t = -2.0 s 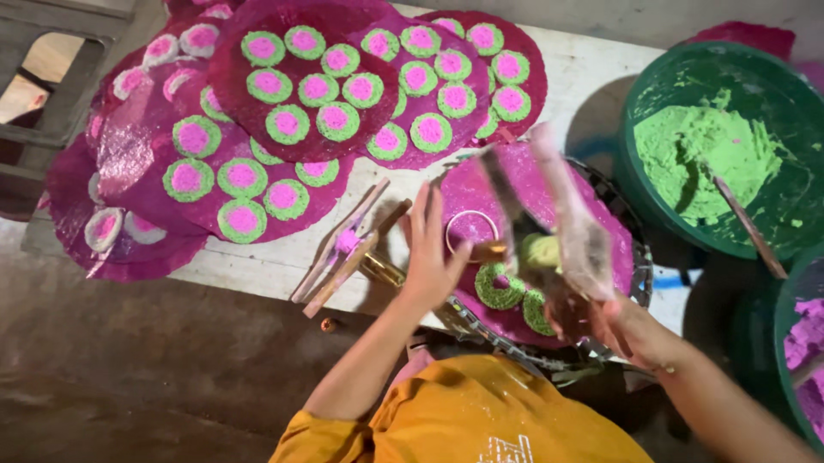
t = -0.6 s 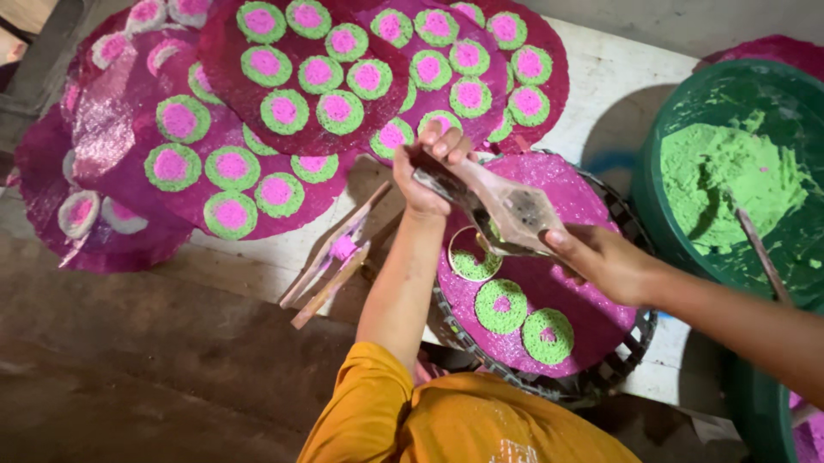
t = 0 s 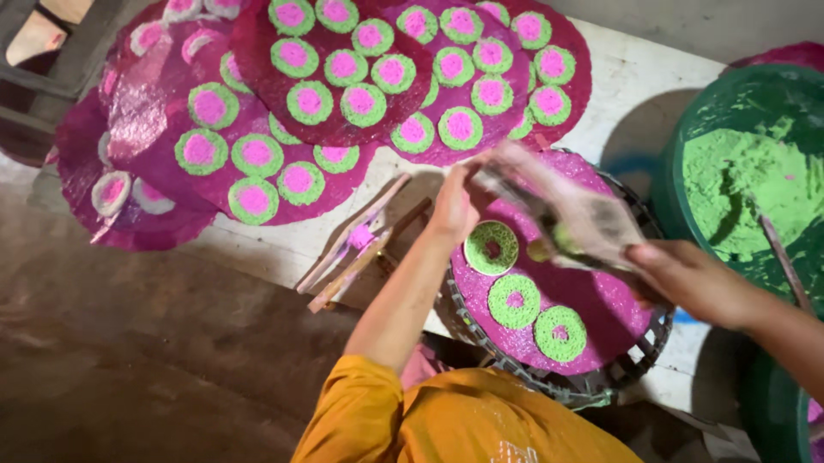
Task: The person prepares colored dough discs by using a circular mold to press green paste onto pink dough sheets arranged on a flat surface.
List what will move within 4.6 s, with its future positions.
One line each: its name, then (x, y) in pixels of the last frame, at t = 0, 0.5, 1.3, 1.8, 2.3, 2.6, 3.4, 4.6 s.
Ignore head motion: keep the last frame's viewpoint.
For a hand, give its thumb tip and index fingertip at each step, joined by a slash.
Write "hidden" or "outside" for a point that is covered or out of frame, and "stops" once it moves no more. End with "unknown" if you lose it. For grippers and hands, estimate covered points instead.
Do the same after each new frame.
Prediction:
wooden dough press with brass nozzle and green paste: (577, 229) (726, 264) (741, 326) (724, 274) (602, 254) (514, 287) (500, 250) (669, 253)
white ring mold: (491, 247) (501, 250) (466, 202) (475, 268) (477, 281) (463, 295) (463, 295) (482, 282)
round woven tray lined with a pink sheet: (559, 270) (559, 270) (523, 252) (539, 260) stops
left hand: (476, 160)/(510, 156) (497, 285)/(508, 196) (429, 217)/(431, 202) (461, 293)/(466, 265) (493, 303)/(487, 253) (382, 198)/(430, 202) (387, 193)/(409, 209) (484, 313)/(476, 241)
right hand: (630, 245)/(629, 280) (800, 329)/(670, 304) (764, 403)/(707, 332) (751, 351)/(670, 277) (661, 316)/(587, 283) (570, 276)/(559, 322) (537, 258)/(551, 266) (733, 305)/(642, 298)

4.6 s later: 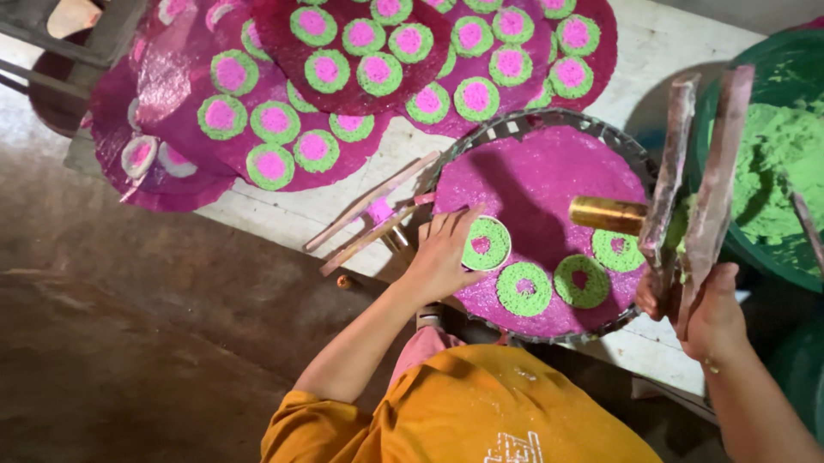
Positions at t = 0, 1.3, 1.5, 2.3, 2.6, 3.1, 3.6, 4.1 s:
wooden dough press with brass nozzle and green paste: (678, 219) (675, 439) (672, 396) (707, 114) (723, 118) (719, 110) (735, 195) (556, 187)
white ring mold: (484, 243) (506, 190) stops
long wooden spatula with green paste: (806, 224) (806, 224) (806, 224) outside outside outside outside outside
left hand: (485, 277)/(479, 203) (596, 405)/(616, 403) (558, 336)/(587, 327) (718, 155)/(707, 148) (746, 153)/(728, 137) (746, 142)/(720, 124) (749, 225)/(760, 151) (565, 216)/(540, 205)
right hand: (743, 269)/(649, 267) outside outside outside (817, 149)/(808, 154) (768, 227)/(757, 223) outside (788, 291)/(741, 249)

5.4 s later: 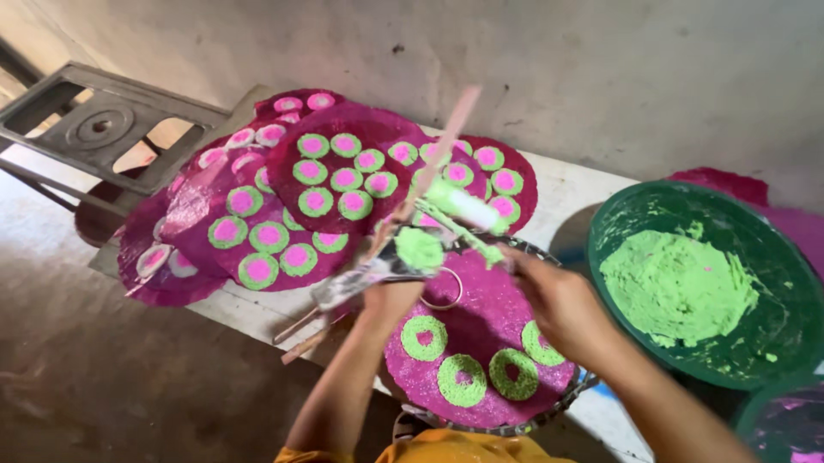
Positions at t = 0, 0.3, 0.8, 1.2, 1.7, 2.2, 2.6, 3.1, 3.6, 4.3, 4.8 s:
wooden dough press with brass nozzle and green paste: (415, 238) (409, 213) (419, 208) (542, 303) (451, 354) (464, 298) (551, 287) (528, 286) (525, 288) (438, 321) (419, 287)
white ring mold: (440, 288) (440, 288) (440, 288) (440, 288) (440, 288) (440, 288) (440, 288) (440, 288) (424, 322) (477, 312) (477, 312)
round woven tray lined with a pink sheet: (487, 334) (487, 334) (487, 334) (487, 334) (487, 334) (487, 334) (477, 324) (476, 317) (467, 308) stops
long wooden spatula with green paste: (515, 261) (480, 299) (555, 272) (684, 325) stops
left hand: (430, 243)/(419, 219) (422, 232)/(411, 203) (423, 241)/(413, 215) (512, 347)/(534, 331) (439, 357)/(464, 337) (423, 317)/(438, 300) (404, 257)/(404, 257) (386, 304)/(379, 284) (409, 347)/(413, 342) (348, 258)/(381, 233) (329, 245)/(349, 238)
right hand: (513, 283)/(501, 245) (488, 319)/(475, 294) (571, 299)/(568, 273) (633, 283)/(635, 214) (490, 372)/(487, 340) (497, 366)/(487, 324) (540, 371)/(523, 323) (519, 362)/(504, 316) (515, 363)/(513, 311) (502, 326)/(485, 372) (458, 284)/(464, 338)

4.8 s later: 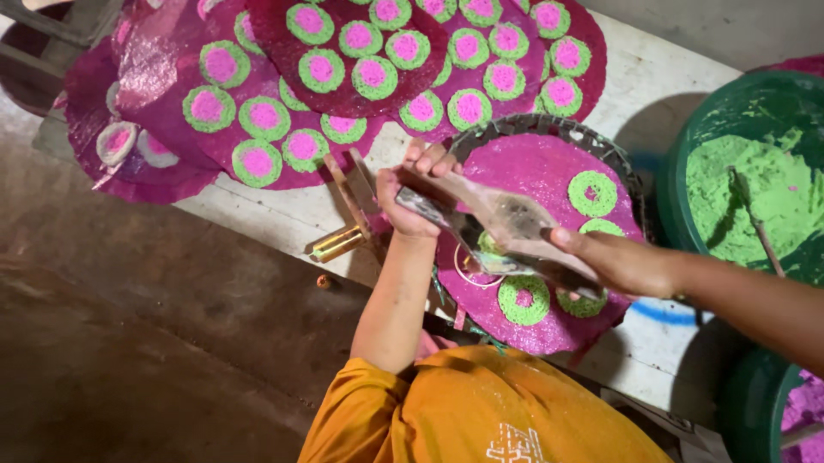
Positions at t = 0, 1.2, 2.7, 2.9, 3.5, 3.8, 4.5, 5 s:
wooden dough press with brass nozzle and green paste: (505, 231) (580, 234) (615, 246) (594, 223) (583, 210) (567, 228) (746, 278) (661, 280)
white ring mold: (480, 261) (480, 261) (480, 261) (480, 261) (480, 261) (480, 261) (572, 249) (527, 223)
left hand: (385, 175)/(410, 163) (480, 209)/(482, 178) (524, 139)/(559, 163) (496, 135)/(522, 158) (504, 129)/(516, 148) (495, 147)/(507, 167) (565, 284)/(573, 201) (599, 309)/(629, 219)
right hand: (557, 231)/(547, 284) (646, 254)/(628, 279) (664, 253)/(647, 302) (640, 243)/(645, 292) (623, 231)/(619, 240) (609, 244)/(614, 281) (803, 348)/(696, 319) (701, 370)/(678, 354)

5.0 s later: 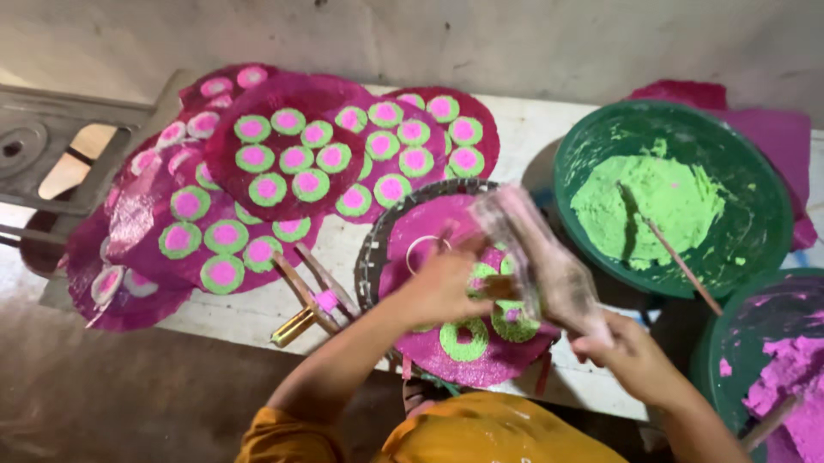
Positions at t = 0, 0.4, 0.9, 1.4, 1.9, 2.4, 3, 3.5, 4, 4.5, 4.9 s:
wooden dough press with brass nozzle and green paste: (541, 277) (518, 391) (554, 400) (542, 269) (443, 273) (559, 168) (501, 194) (469, 254) (454, 255) (441, 248) (386, 235)
long wooden spatula with green paste: (672, 253) (672, 253) (672, 253) (672, 253) (687, 173) (687, 198) (688, 236) (569, 271) (549, 280) (556, 262) (569, 252)
left hand: (497, 313)/(492, 232) (520, 409)/(542, 379) (476, 370)/(502, 355) (549, 316)/(552, 302) (470, 297)/(472, 296) (578, 195)/(577, 194) (522, 213)/(504, 172) (484, 286)/(470, 239) (455, 266)/(459, 228) (451, 255)/(454, 214) (403, 237)/(384, 195)
right hand: (584, 343)/(583, 341) (632, 444)/(602, 362) (689, 459)/(729, 445) (688, 210)/(711, 160) (691, 175)/(702, 176) (624, 189)/(624, 192) (705, 247)/(685, 238) (520, 288)/(510, 275) (498, 290)/(491, 280) (506, 275)/(498, 262) (530, 266)/(519, 237)

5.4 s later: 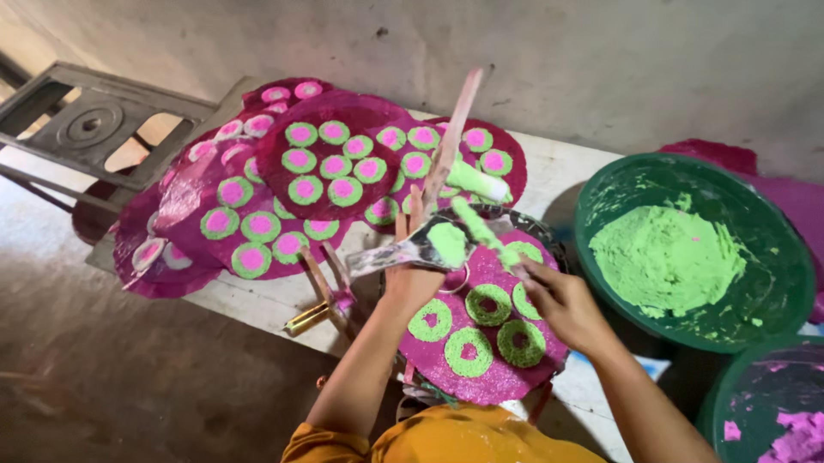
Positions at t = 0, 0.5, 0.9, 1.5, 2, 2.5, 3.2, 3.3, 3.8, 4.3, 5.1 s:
wooden dough press with brass nozzle and green paste: (438, 229) (439, 217) (549, 294) (463, 320) (554, 301) (553, 295) (597, 323) (627, 339) (647, 352) (671, 347) (493, 317)
white ring mold: (449, 274) (449, 274) (449, 274) (449, 274) (449, 274) (449, 274) (449, 274) (449, 274) (449, 274) (459, 313) (442, 287)
round woven tray lined with a pink sheet: (479, 305) (479, 305) (479, 305) (479, 305) (484, 308) (470, 306) (483, 314) (489, 314) (495, 328) (489, 313) (489, 313)
long wooden spatula with green paste: (525, 268) (675, 265) (661, 271) stops
left hand: (454, 249)/(444, 215) (448, 255)/(441, 247) (513, 339)/(528, 321) (467, 344)/(465, 331) (402, 247)/(401, 235) (411, 338)/(372, 306) (398, 289)/(395, 279) (398, 296)/(394, 280) (401, 307)/(395, 292) (442, 307)/(437, 294) (404, 230)/(453, 209)
right hand: (518, 285)/(511, 260) (671, 286)/(674, 261) (621, 269)/(646, 197) (486, 335)/(498, 274) (538, 384)/(554, 334) (541, 373)/(539, 328) (572, 395)/(585, 351) (582, 404)/(600, 377) (589, 399)/(608, 378) (595, 383)/(624, 350) (557, 338)/(532, 378)

